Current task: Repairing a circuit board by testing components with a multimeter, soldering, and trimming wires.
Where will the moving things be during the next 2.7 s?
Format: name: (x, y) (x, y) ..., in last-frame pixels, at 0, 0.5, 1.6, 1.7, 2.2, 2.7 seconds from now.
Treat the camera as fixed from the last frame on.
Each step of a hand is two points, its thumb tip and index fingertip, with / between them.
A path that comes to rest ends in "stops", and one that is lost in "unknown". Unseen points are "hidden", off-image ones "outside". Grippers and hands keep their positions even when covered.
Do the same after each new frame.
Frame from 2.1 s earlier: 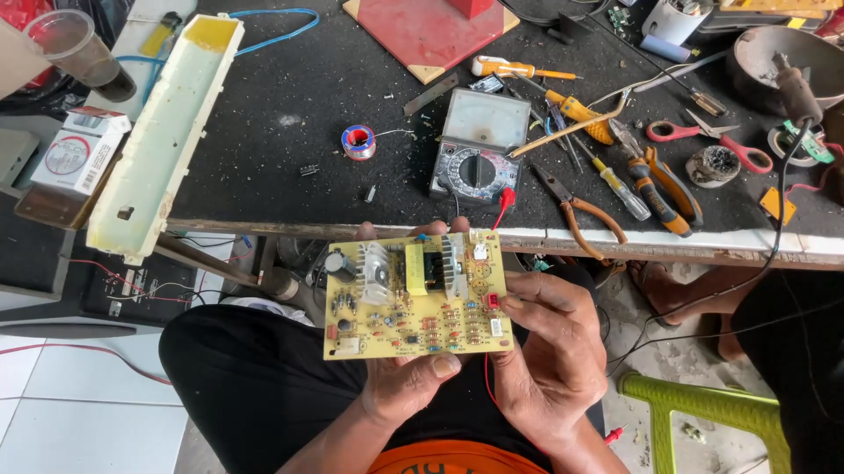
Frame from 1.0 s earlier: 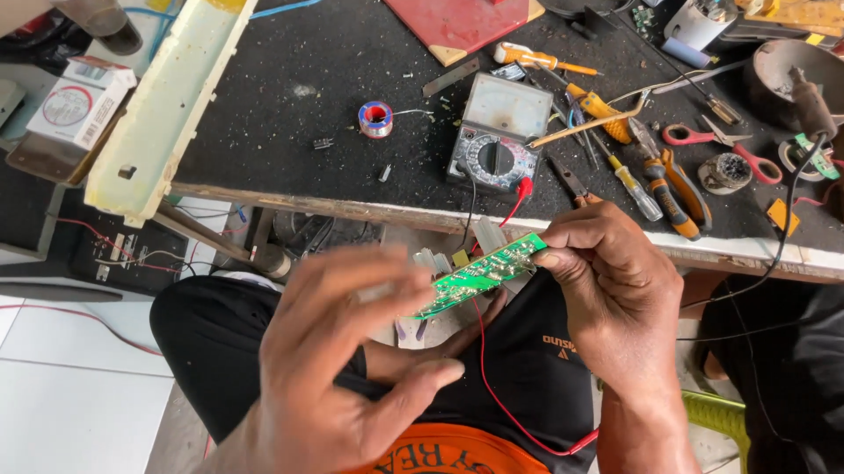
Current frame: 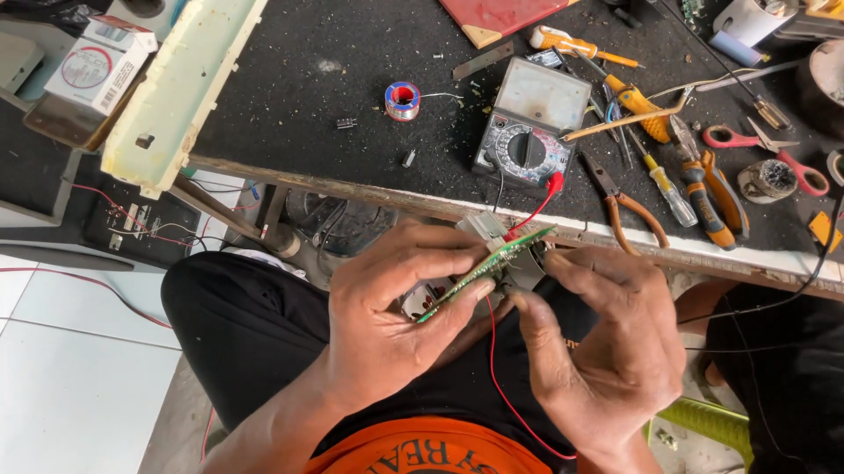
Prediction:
green and yellow circuit board: (481, 267) (489, 294) (464, 312) (462, 312) (442, 305) (441, 289)
left hand: (494, 282)/(479, 266) (477, 352)/(501, 333) (419, 411)/(461, 385) (429, 394)/(451, 387) (417, 344)/(416, 328) (435, 310)/(412, 301)
right hand: (524, 289)/(559, 272) (511, 324)/(537, 315) (483, 378)/(532, 343) (481, 389)/(524, 347) (464, 314)/(477, 309) (454, 301)/(467, 296)

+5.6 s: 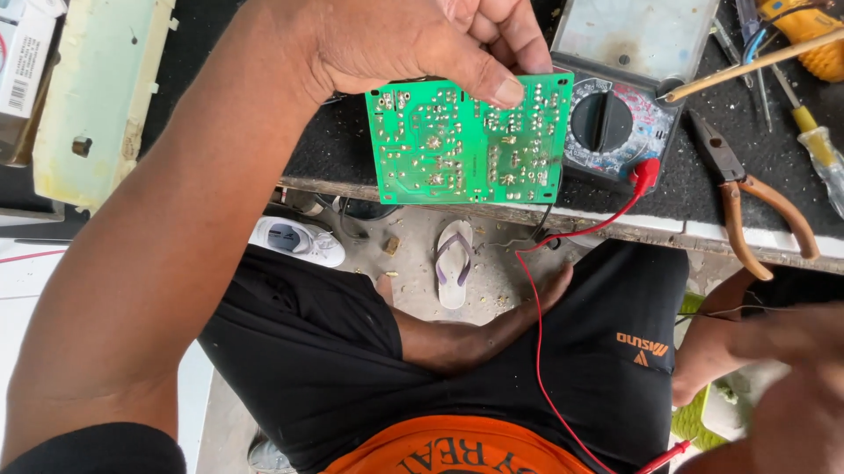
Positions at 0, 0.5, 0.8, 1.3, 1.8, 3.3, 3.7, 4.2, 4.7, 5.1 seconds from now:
green and yellow circuit board: (468, 140) (469, 148) (436, 122) (478, 151) (487, 136) (516, 131) (490, 118) stops
red and blue solder wire spool: (395, 36) (395, 36) (395, 36) (395, 36) (395, 36) (395, 36) (395, 36) (405, 55) outside (298, 215)
analog multimeter: (617, 86) (617, 86) (617, 86) (648, 66) (626, 71) (615, 58) stops
left hand: (508, 102)/(542, 79) (518, 110)/(549, 90) (487, 77)/(516, 70) (541, 120)/(569, 111) (558, 102)/(592, 80) (522, 224)/(581, 73) (411, 18)/outside (393, 90)/(413, 38) (285, 19)/(256, 25) (290, 243)/(280, 182)
right hand: (670, 469)/(733, 348) (629, 162)/(633, 173) (599, 174)/(653, 134) (672, 153)/(681, 138) (650, 150)/(664, 138) (625, 167)/(657, 132) (657, 185)/(708, 143) (617, 360)/(601, 315) (591, 279)/(504, 334) (608, 268)/(519, 352)

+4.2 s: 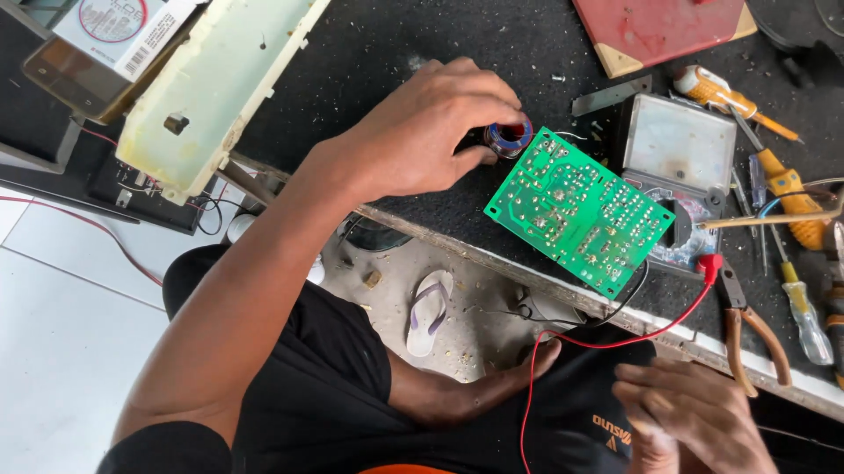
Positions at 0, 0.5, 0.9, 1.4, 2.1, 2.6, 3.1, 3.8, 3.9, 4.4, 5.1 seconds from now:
red and blue solder wire spool: (508, 134) (446, 71) (453, 264) (539, 378) (514, 370) (492, 365) (482, 361) (513, 393) (516, 396) (505, 293) (491, 171)
left hand: (485, 158)/(521, 125) (445, 87)/(425, 86) (430, 285)/(438, 230) (608, 393)/(605, 371) (575, 399)/(566, 386) (538, 386)/(537, 375) (518, 378)/(519, 370) (571, 407)/(571, 382) (573, 407)/(573, 392) (569, 401)/(581, 396) (544, 166)/(540, 162)
right hand: (642, 444)/(630, 399) (662, 372)/(583, 405) (673, 364)/(596, 425) (609, 374)/outside (573, 398)/(554, 429) (554, 383)/(507, 413) (563, 383)/(507, 407) (603, 403)/(583, 389) (619, 411)/(586, 395) (675, 426)/(637, 414) outside

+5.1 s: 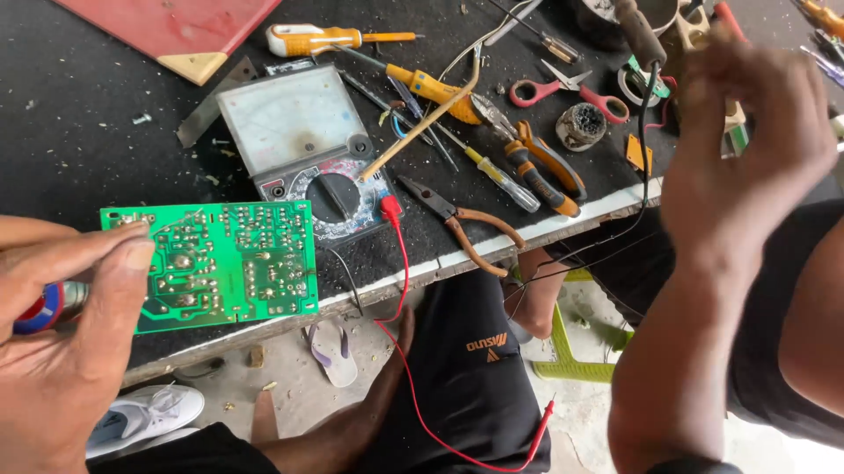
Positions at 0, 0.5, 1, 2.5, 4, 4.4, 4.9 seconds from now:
red and blue solder wire spool: (48, 304) (38, 283) (69, 286) (64, 293) (161, 304) hidden hidden
wooden-handled soldering iron: (637, 30) (642, 33) (708, 50) hidden (487, 297) stops
left hand: (135, 243)/(139, 236) (129, 233)/(118, 231) (150, 232)/(144, 232) (160, 247)/(147, 248) (227, 249)/(206, 273) (224, 252)/(208, 276) (225, 269)/(190, 292)
right hand: (709, 77)/(704, 50) (615, 42)/(626, 5) (697, 42)/(711, 29) (671, 144)/(646, 117) (509, 322)/(511, 286) (509, 329)/(521, 285) (507, 331)/(524, 291)

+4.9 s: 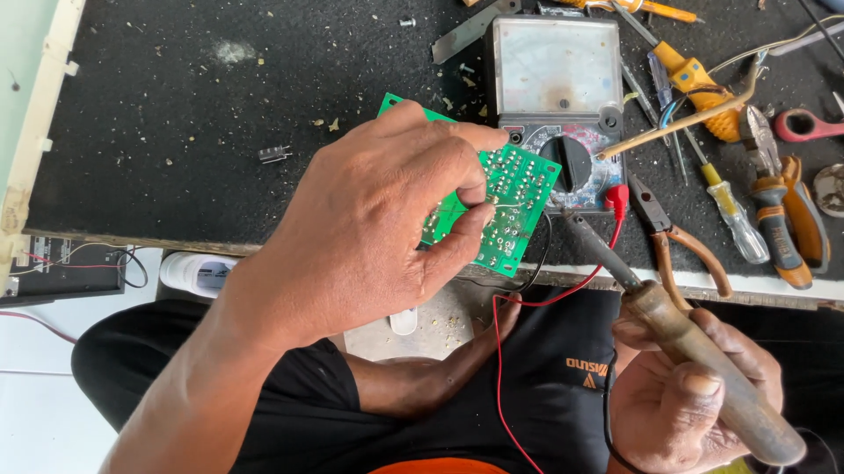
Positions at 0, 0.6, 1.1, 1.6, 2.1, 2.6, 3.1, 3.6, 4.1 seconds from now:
wooden-handled soldering iron: (679, 334) (671, 344) (670, 336) (683, 332) (684, 330) (685, 330) (676, 314) stops
left hand: (486, 199)/(455, 209) (472, 202)/(465, 214) (477, 195)/(463, 211) (490, 202)/(465, 219) (487, 216)/(469, 240) (480, 219)/(482, 235) (491, 211)/(481, 233) stops
right hand: (708, 383)/(725, 346) (684, 384)/(705, 336) (680, 375)/(705, 329) (698, 367)/(712, 320) (700, 363)/(709, 316) (700, 366)/(712, 314) (687, 352)/(699, 303) (686, 350)/(700, 304) (687, 348)/(697, 296)

